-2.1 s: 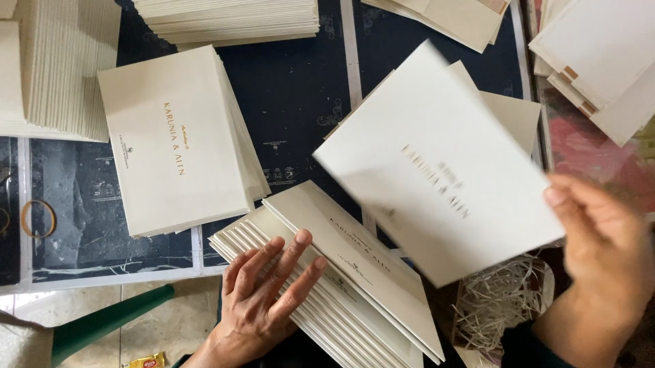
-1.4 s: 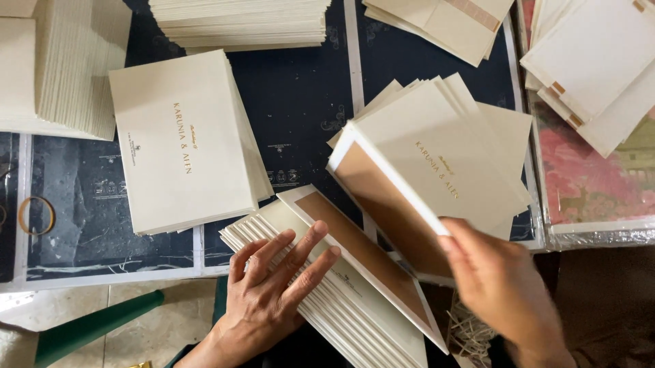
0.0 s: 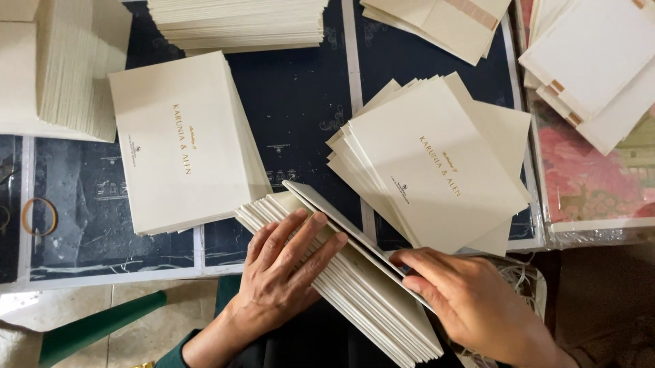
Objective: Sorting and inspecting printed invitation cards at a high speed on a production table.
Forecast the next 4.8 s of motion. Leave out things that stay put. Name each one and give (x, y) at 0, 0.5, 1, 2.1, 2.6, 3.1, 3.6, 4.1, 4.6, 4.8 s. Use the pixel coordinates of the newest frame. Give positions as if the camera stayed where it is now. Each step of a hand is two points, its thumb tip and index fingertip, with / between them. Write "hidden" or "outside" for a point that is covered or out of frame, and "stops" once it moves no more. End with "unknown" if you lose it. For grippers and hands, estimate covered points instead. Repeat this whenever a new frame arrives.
stack of cream invitation cards: (338, 278) (334, 294) (333, 290) (339, 273) (334, 288) (331, 278) (340, 278) (334, 271) (338, 277) (339, 275)
cream invitation card: (353, 240) (464, 177) (467, 141) hidden hidden hidden hidden hidden hidden hidden
cream invitation card: hidden (364, 263) (420, 204) (491, 169) hidden hidden hidden hidden hidden hidden
cream invitation card: hidden hidden (349, 267) (413, 208) (456, 174) hidden hidden hidden hidden hidden
cream invitation card: hidden hidden hidden (356, 256) (361, 261) (437, 193) (465, 168) hidden hidden hidden
cream invitation card: hidden hidden hidden hidden hidden (351, 262) (365, 255) (500, 165) hidden hidden
cream invitation card: hidden hidden hidden hidden hidden hidden hidden (413, 203) (455, 161) hidden
cream invitation card: hidden hidden hidden hidden hidden hidden hidden (357, 252) (393, 215) (437, 183)
left hand: (323, 265)/(341, 236) (296, 277)/(334, 250) (311, 285)/(313, 266) (314, 288)/(318, 247) (318, 282)/(332, 249) (307, 284)/(309, 262) (329, 266)/(335, 240) (309, 287)/(319, 243) (321, 282)/(315, 255) (317, 274)/(316, 258)
right hand: (406, 283)/(394, 258) (550, 265)/(531, 260) (506, 220)/(498, 207) (477, 252)/(466, 230) (443, 303)/(457, 265) (539, 234)/(541, 221) (419, 312)/(405, 282) (512, 283)/(493, 267) (473, 280)/(465, 253) (545, 233)/(549, 219)

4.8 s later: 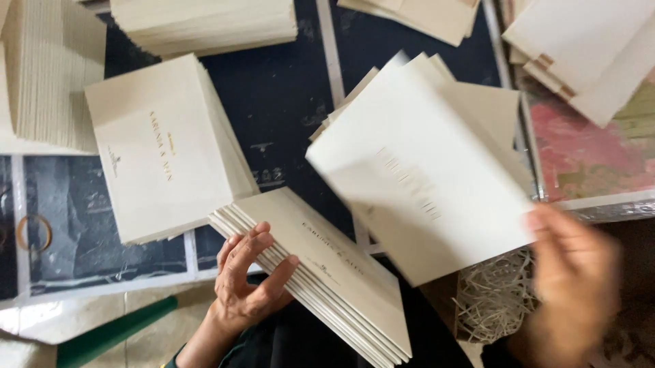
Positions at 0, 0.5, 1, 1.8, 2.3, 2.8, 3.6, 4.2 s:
stack of cream invitation cards: (317, 276) (314, 275) (312, 264) (308, 281) (296, 284) (306, 279) (300, 290) (302, 288)
cream invitation card: (420, 174) (446, 163) hidden hidden hidden hidden hidden hidden
cream invitation card: (327, 261) (335, 236) (443, 133) hidden hidden hidden hidden hidden
cream invitation card: hidden hidden (358, 252) (444, 147) (444, 147) hidden hidden hidden
cream invitation card: hidden hidden hidden (324, 262) (366, 205) (435, 160) hidden hidden
cream invitation card: hidden hidden hidden hidden (301, 272) (333, 254) (441, 149) hidden
cream invitation card: hidden hidden hidden hidden hidden hidden (315, 268) (362, 146)
left hand: (295, 277)/(293, 261) (286, 300)/(297, 255) (288, 302)/(302, 245) (284, 285)/(293, 259) (278, 303)/(286, 268) (292, 284)/(304, 254) (285, 295)/(288, 262) (288, 304)/(287, 265)
right hand: (532, 219)/(536, 203) (401, 300)/(392, 281) (523, 280)/(546, 249) unknown

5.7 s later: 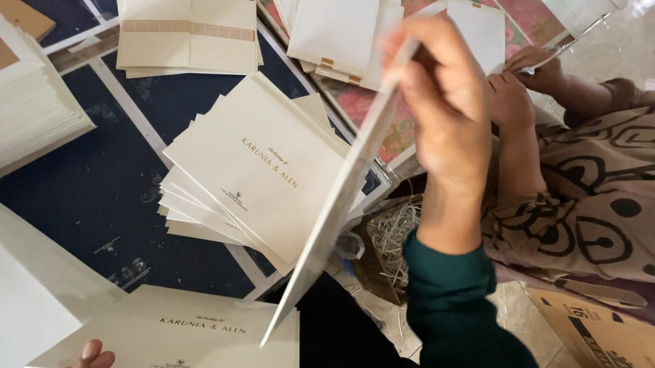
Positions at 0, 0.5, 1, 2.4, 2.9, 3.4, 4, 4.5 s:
stack of cream invitation cards: hidden hidden (187, 347) (199, 319) (63, 312) (271, 194) (259, 178) (311, 239)
cream invitation card: (340, 189) (292, 184) (292, 184) hidden hidden hidden hidden hidden
cream invitation card: hidden hidden (197, 330) (329, 165) (312, 185) (340, 147) hidden hidden
right hand: (408, 65)/(389, 41) (212, 348)/(215, 307) outside/(257, 331) (370, 109)/(354, 104) (406, 215)/(396, 204) (343, 267)/(340, 248) (329, 194)/(372, 164) (418, 195)/(385, 197)

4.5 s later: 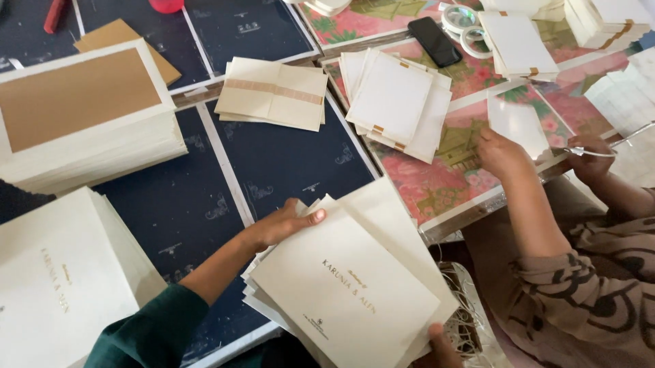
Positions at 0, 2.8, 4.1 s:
stack of cream invitation cards: (348, 281) (276, 243) (241, 240)
left hand: (322, 215)/(304, 217) (145, 313)/(160, 189) (231, 316)/(298, 213)
right hand: (454, 261)/(421, 257) (366, 310)/(350, 244) (335, 294)/(319, 249)

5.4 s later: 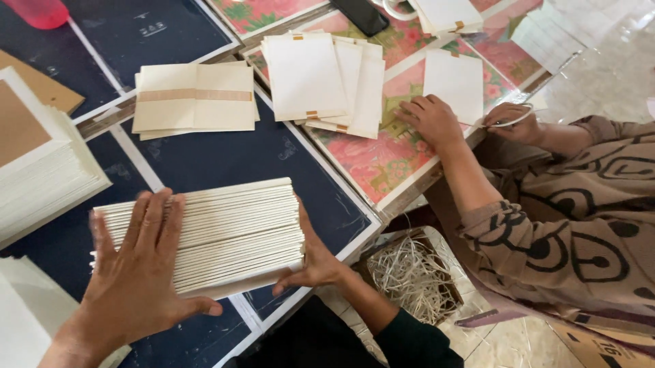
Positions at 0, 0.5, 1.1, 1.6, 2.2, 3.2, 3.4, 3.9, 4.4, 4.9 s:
stack of cream invitation cards: (200, 240) (208, 261) (239, 239) (230, 242) (208, 215) outside stops
stack of cream invitation cards: (31, 312) (31, 312) (31, 312) (31, 312) (31, 312) (3, 363) (12, 351) (165, 352) (177, 335) (228, 260)
left hand: (218, 311)/(174, 199) (166, 339)/(110, 248) (202, 330)/(137, 250) (195, 351)/(100, 265) (151, 354)/(65, 288) outside outside outside outside (242, 317)/(216, 250)
right hand: (279, 294)/(295, 196) (285, 290)/(281, 196) (315, 264)/(297, 166) (323, 281)/(301, 207) (279, 219)/(272, 192) (101, 292)/(98, 283) (66, 320)/(81, 297) (217, 340)/(213, 290) (248, 285)/(226, 266) (239, 261)/(230, 253)

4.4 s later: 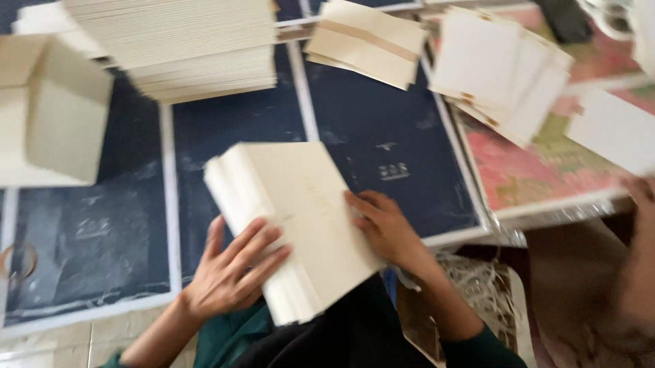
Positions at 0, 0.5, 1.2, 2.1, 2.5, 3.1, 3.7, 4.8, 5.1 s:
stack of cream invitation cards: (292, 227) (356, 188) (342, 228) (323, 220) (323, 219) (322, 227) (323, 231) (321, 227) (318, 233)
cream invitation card: hidden hidden (376, 186) (350, 117) (350, 117) hidden hidden hidden hidden
cream invitation card: hidden hidden hidden (352, 195) (357, 191) (391, 165) (400, 148) hidden hidden
cream invitation card: hidden hidden hidden hidden hidden (351, 219) (348, 224) (410, 138) (410, 138)
left hand: (267, 271)/(287, 244) (359, 238)/(379, 168) (340, 249)/(370, 196) (347, 280)/(346, 214) (348, 274)/(346, 215) (328, 249)/(349, 213) (338, 248)/(341, 218) (332, 256)/(342, 218) (334, 263)/(346, 221)
right hand: (360, 218)/(349, 194) (367, 194)/(356, 185) (414, 203)/(405, 188) (486, 198)/(487, 190) (504, 161)/(493, 159) (430, 177)/(424, 167) (399, 251)/(388, 211) (471, 203)/(471, 195) unknown

